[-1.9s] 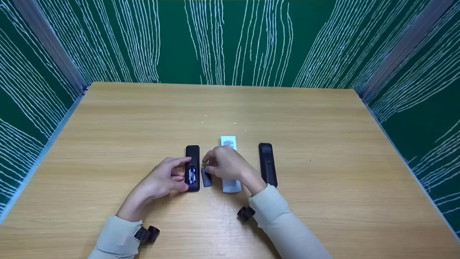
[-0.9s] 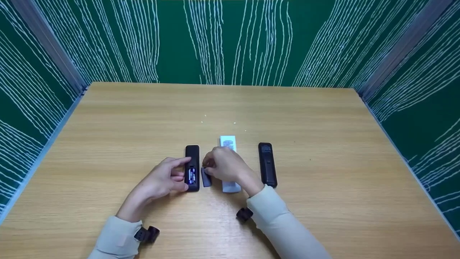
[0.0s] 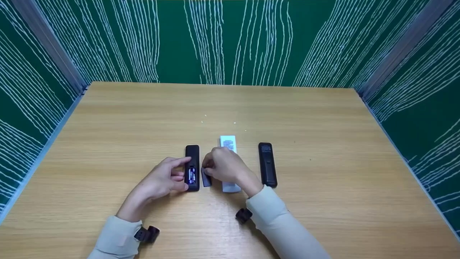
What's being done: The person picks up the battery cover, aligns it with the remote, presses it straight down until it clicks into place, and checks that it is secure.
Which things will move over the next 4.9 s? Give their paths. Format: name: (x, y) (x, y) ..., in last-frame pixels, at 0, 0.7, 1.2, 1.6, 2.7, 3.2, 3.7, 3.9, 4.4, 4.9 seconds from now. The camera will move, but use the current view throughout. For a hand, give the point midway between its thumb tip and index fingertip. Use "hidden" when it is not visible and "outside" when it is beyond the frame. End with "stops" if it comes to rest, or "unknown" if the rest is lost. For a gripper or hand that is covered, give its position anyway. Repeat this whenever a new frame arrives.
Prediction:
black battery cover: (206, 178) (207, 178) (206, 177) (207, 175) (197, 169) (194, 172) stops
right hand: (213, 167) (214, 168) (214, 167) (214, 165) (207, 157) (203, 161) stops

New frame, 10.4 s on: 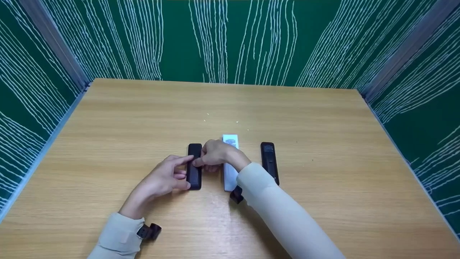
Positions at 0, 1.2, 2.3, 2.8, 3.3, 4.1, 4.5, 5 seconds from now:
right hand: (209, 164) (208, 164) (208, 166) (210, 166) (211, 167) (209, 169) (209, 172) (209, 174)

